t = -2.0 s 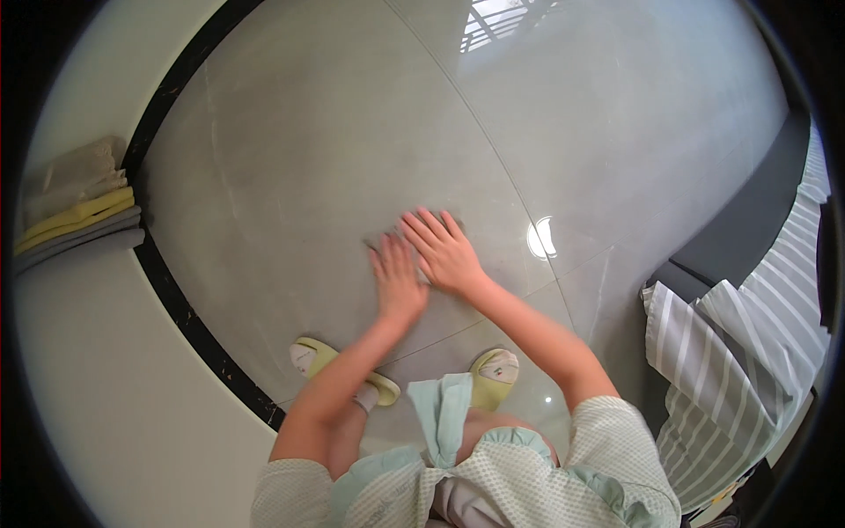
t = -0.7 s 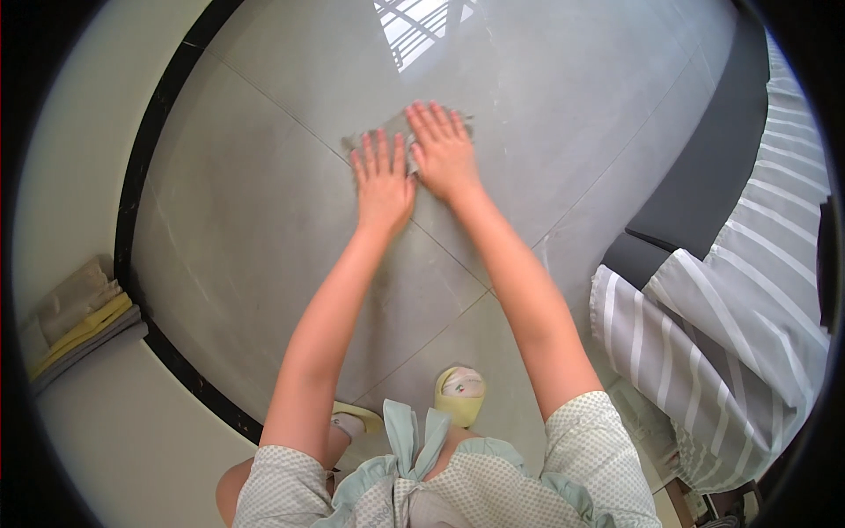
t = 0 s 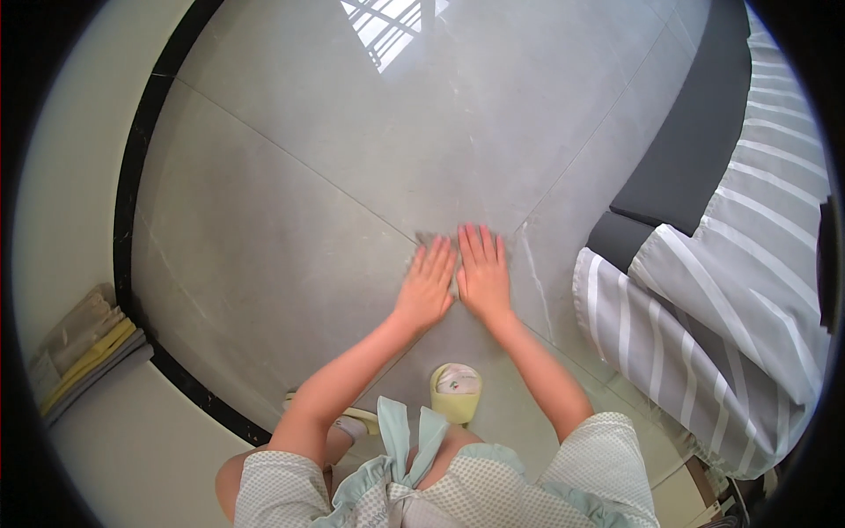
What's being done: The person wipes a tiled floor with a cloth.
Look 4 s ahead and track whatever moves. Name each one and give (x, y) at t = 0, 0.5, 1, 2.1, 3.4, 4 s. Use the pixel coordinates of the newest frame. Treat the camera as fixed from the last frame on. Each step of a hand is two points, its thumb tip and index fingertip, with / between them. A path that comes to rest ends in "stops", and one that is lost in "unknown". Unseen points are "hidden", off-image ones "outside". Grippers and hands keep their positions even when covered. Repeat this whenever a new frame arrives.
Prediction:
gray cleaning cloth: (457, 257) (532, 197) (523, 248) (362, 196) (288, 279) (264, 286)
left hand: (451, 290)/(453, 247) (517, 226)/(528, 184) (503, 274)/(521, 233) (369, 235)/(349, 194) (316, 297)/(283, 276) (279, 307)/(255, 285)
right hand: (463, 264)/(464, 226) (532, 205)/(553, 173) (521, 255)/(539, 222) (372, 211)/(359, 174) (298, 284)/(273, 265) (277, 296)/(254, 276)

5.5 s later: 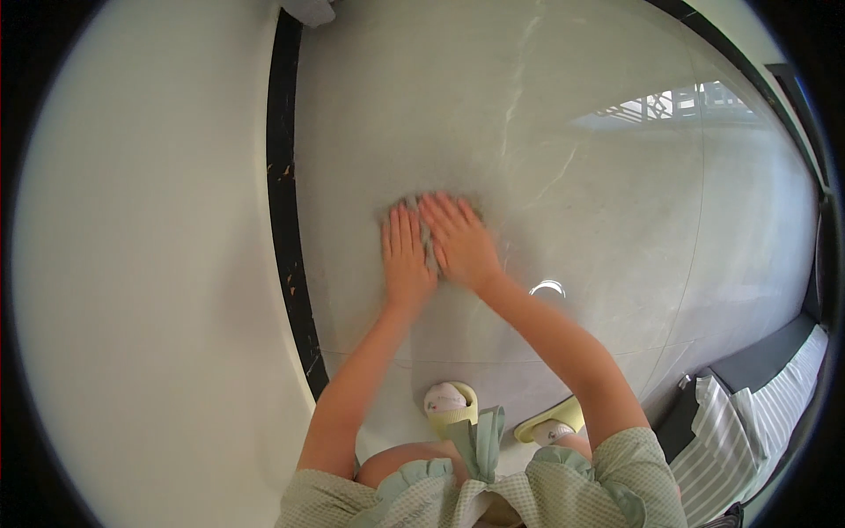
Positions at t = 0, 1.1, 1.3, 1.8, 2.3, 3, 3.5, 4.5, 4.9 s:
gray cleaning cloth: (422, 226) (357, 250) (382, 325) (378, 250) (508, 324) (507, 269) (521, 290) (583, 328) (603, 314)
left hand: (427, 248)/(411, 211) (355, 262)/(329, 236) (385, 331)/(357, 309) (399, 279)/(364, 252) (503, 356)/(500, 320) (496, 305)/(498, 263) (501, 318)/(517, 281) (550, 350)/(578, 322) (580, 338)/(599, 308)
right hand: (437, 239)/(426, 205) (366, 264)/(348, 230) (396, 333)/(373, 308) (389, 261)/(368, 233) (511, 336)/(504, 308) (514, 281)/(513, 250) (528, 305)/(536, 273) (581, 341)/(597, 313) (603, 329)/(622, 304)

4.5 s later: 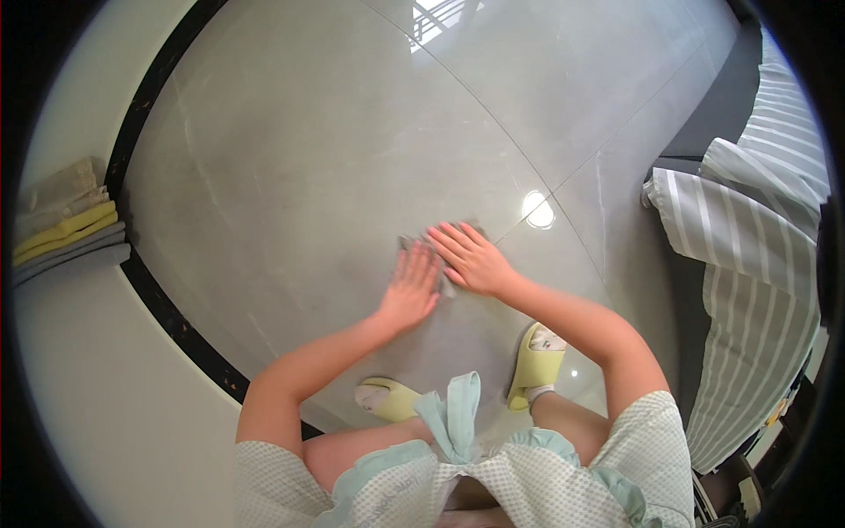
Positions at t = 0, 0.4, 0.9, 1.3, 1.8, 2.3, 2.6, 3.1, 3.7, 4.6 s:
gray cleaning cloth: (441, 256) (449, 227) (483, 251) (476, 172) (536, 238) (570, 124) (600, 202) (569, 187) (484, 274) (440, 283)
left hand: (436, 296)/(434, 254) (460, 262)/(443, 225) (483, 281)/(472, 242) (482, 208)/(462, 168) (531, 271)/(529, 232) (563, 152)/(570, 114) (588, 224)/(601, 193) (557, 218)/(566, 182) (490, 300)/(472, 268) (452, 295)/(422, 272)
right hand: (445, 269)/(431, 235) (462, 240)/(449, 204) (491, 259)/(480, 225) (483, 180)/(482, 141) (542, 245)/(543, 211) (573, 133)/(583, 102) (598, 209)/(613, 181) (567, 201)/(580, 169) (494, 279)/(479, 252) (450, 282)/(427, 257)

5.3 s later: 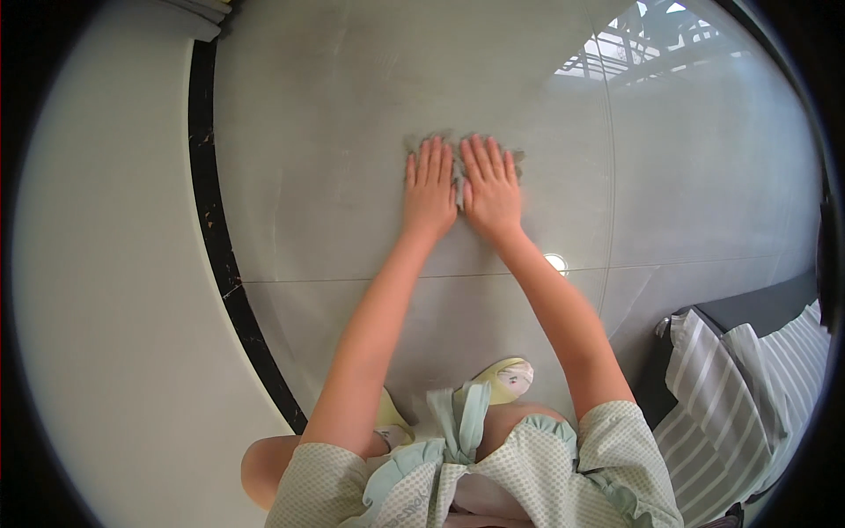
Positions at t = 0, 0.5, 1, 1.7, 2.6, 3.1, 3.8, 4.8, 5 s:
gray cleaning cloth: (458, 164) (426, 290) (358, 182) (353, 246) (314, 293) (267, 249) (288, 276) (337, 271) (365, 257)
left hand: (452, 185)/(443, 147) (433, 313)/(416, 279) (359, 197)/(344, 165) (353, 260)/(342, 227) (319, 305)/(300, 278) (272, 256)/(251, 237) (299, 292)/(276, 271) (355, 298)/(329, 269) (376, 285)/(352, 254)
right hand: (467, 182)/(465, 144) (436, 307)/(419, 275) (369, 195)/(361, 161) (362, 260)/(351, 229) (324, 305)/(305, 281) (274, 254)/(260, 231) (297, 284)/(278, 262) (339, 281)/(324, 253) (368, 267)/(352, 239)

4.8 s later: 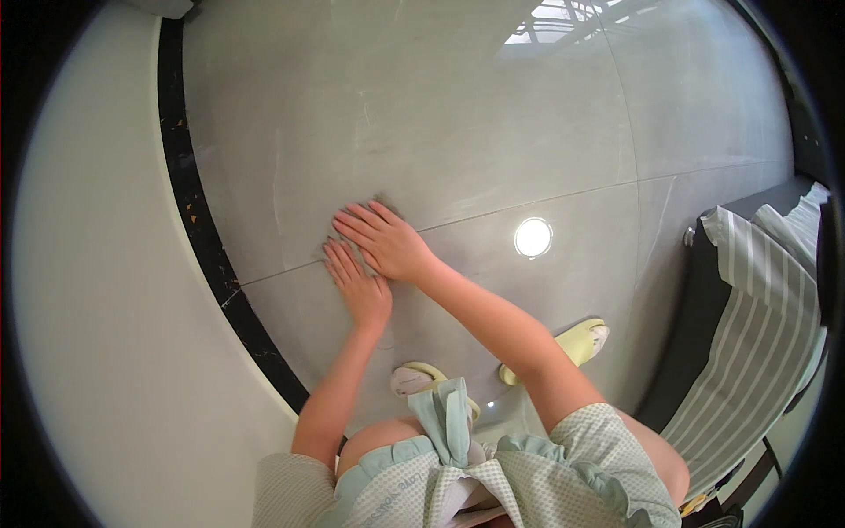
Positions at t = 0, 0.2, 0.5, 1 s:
gray cleaning cloth: (359, 243) (391, 217) (508, 255) (462, 211)
left hand: (383, 271)/(349, 243) (406, 251)/(374, 219) (495, 289)/(498, 250) (463, 251)/(459, 210)
right hand: (364, 252)/(342, 222) (398, 227)/(377, 195) (511, 269)/(506, 233) (472, 227)/(462, 187)

